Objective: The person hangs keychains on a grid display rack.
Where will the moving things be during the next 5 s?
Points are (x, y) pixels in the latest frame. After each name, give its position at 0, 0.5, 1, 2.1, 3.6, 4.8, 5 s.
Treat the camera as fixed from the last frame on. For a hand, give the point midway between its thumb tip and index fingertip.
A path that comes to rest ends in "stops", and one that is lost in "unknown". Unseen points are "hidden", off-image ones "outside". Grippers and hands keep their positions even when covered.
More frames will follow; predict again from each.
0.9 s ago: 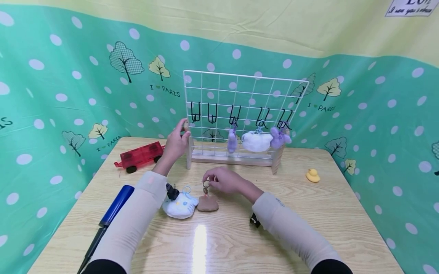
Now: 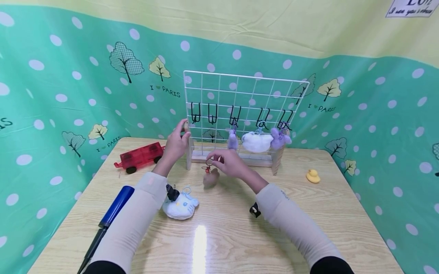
brown plush keychain: (211, 179) (211, 169) (210, 164) (209, 151) (211, 144) stops
right hand: (206, 162) (207, 154) (208, 149) (206, 134) (210, 126) stops

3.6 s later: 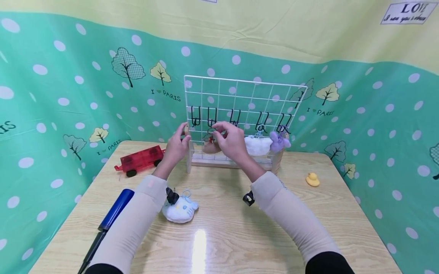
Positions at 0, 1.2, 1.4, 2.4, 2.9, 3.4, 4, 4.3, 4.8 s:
right hand: (210, 129) (212, 128) (212, 127) (197, 162) (183, 186) (181, 193) (183, 192) (187, 192) (190, 192)

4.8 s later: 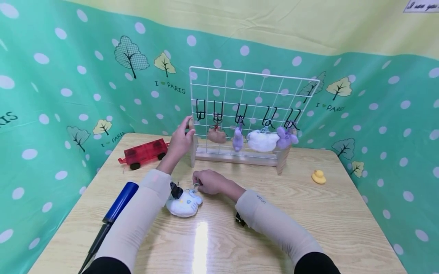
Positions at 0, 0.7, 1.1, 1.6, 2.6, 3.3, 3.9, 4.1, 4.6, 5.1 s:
white and blue cat plush keychain: (184, 204) (184, 204) (189, 198) (194, 191) (202, 173) (203, 164) (202, 153) (200, 153) (196, 154) (195, 148)
right hand: (193, 188) (194, 183) (194, 177) (197, 172) (197, 161) (199, 147) (198, 134) (197, 132) (196, 132) (196, 124)

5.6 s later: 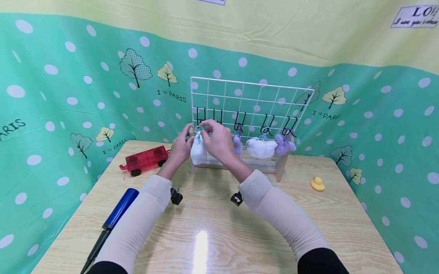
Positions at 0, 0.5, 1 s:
right hand: (198, 128) (200, 129) (209, 136)

